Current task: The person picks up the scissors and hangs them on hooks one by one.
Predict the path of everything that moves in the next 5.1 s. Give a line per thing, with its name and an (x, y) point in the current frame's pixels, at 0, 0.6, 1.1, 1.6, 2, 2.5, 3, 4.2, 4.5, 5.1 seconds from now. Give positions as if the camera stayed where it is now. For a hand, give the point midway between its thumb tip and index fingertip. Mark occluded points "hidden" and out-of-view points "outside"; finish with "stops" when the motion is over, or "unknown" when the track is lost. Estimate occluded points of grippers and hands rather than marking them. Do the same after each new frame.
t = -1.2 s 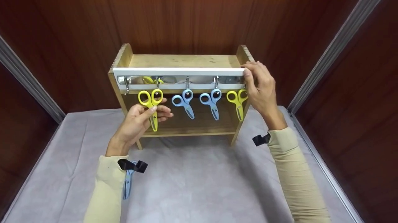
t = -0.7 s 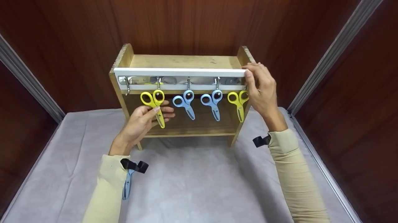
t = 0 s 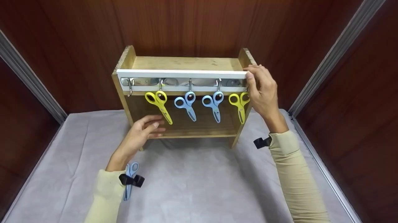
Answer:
light blue scissors: (129, 182) (129, 182) (129, 182) (129, 182) (129, 182) (129, 178) (128, 176) (130, 162) (132, 155) (131, 139)
left hand: (162, 119) (148, 139) (135, 155) (131, 166) (129, 169) (129, 169) (132, 174) (139, 157) (141, 149) (144, 135)

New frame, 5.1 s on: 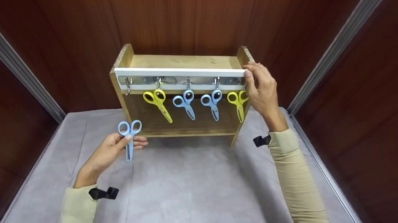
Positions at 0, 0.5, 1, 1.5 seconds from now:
light blue scissors: (129, 138) (127, 121) (126, 110) (122, 109)
left hand: (142, 134) (140, 118) (137, 105) (134, 103)

